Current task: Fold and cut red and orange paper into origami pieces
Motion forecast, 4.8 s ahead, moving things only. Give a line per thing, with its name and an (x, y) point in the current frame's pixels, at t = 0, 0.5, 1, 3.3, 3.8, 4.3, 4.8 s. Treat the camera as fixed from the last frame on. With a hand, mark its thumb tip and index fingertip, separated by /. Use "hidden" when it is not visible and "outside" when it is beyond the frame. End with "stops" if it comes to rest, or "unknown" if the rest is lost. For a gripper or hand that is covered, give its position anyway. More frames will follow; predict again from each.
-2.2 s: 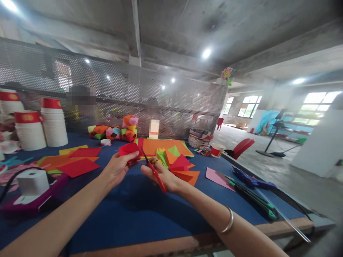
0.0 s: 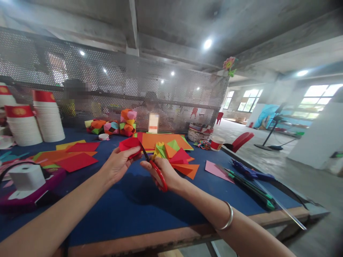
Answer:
red and yellow scissors: (154, 167) (153, 168) (153, 168) (162, 173) (220, 177) (227, 182) (227, 182)
left hand: (142, 148)/(139, 143) (142, 149)/(140, 145) (142, 151)/(141, 147) (135, 147)/(133, 146) (133, 138)/(134, 141) unknown
right hand: (136, 162)/(150, 170) (136, 163)/(150, 172) (137, 161)/(148, 171) (148, 157)/(153, 174) (222, 177)/(218, 169) (160, 169)/(158, 171) (144, 169)/(138, 173)

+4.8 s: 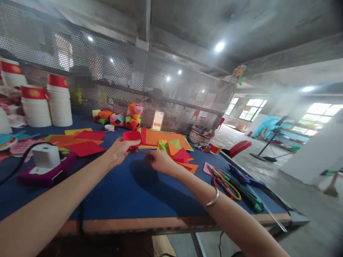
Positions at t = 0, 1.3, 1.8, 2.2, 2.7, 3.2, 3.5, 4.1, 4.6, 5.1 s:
small red folded paper: (132, 138) (148, 159) (148, 169) (154, 177) (155, 173) (154, 176) (154, 174) (154, 174) (155, 174) (152, 177)
left hand: (138, 129)/(138, 131) (157, 161)/(153, 160) (155, 167)/(152, 164) (150, 176)/(156, 175) (154, 178)/(154, 183) (151, 173)/(148, 183) (148, 174)/(146, 182) (148, 174)/(149, 182) (151, 172)/(148, 182) (147, 176)/(142, 175)
right hand: (148, 162)/(142, 164) (156, 170)/(153, 173) (155, 174)/(153, 175) (160, 179)/(159, 185) (158, 179)/(157, 183) (157, 178)/(158, 182) (160, 174)/(158, 177) (160, 174)/(158, 180) (158, 178)/(160, 170) (155, 180)/(161, 167)

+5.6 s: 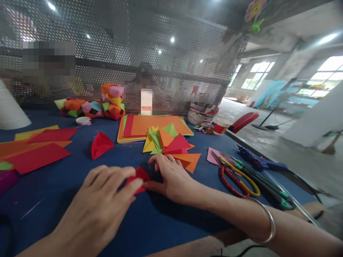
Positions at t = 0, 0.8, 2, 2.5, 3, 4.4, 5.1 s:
small red folded paper: (139, 180) (136, 181) (137, 183) (139, 184) (131, 165) (105, 151) (105, 151)
red paper triangle: (178, 144) (178, 144) (178, 144) (178, 144) (172, 148) (154, 143) (137, 175)
left hand: (130, 190)/(142, 183) (127, 207)/(141, 209) (121, 212)/(137, 214) (119, 200)/(128, 203) (127, 154)/(127, 152) (147, 163)/(140, 148) (142, 177)/(142, 160)
right hand: (143, 186)/(149, 166) (138, 185)/(145, 168) (130, 193)/(139, 171) (150, 185)/(142, 172) (182, 135)/(173, 133) (169, 144)/(159, 141) (160, 167)/(146, 147)

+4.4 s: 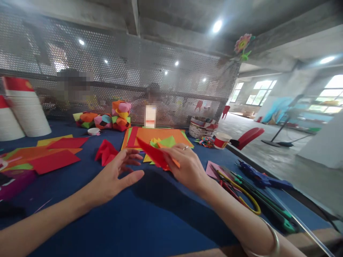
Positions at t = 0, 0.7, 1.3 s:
red paper triangle: (154, 153) (136, 184) (137, 195)
left hand: (144, 169)/(140, 157) (139, 182)/(141, 168) (128, 184)/(133, 163)
right hand: (166, 154)/(158, 151) (158, 175)/(145, 156) (151, 193)/(140, 199)

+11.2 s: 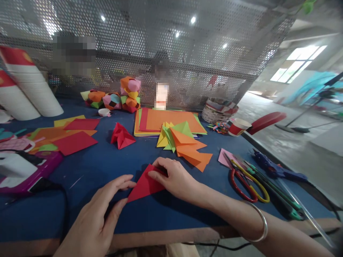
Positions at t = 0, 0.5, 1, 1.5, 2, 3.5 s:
left hand: (124, 194)/(132, 180) (125, 191)/(134, 173) (125, 194)/(135, 178) (135, 199)/(131, 183) (133, 198)/(134, 186) (117, 236)/(136, 209)

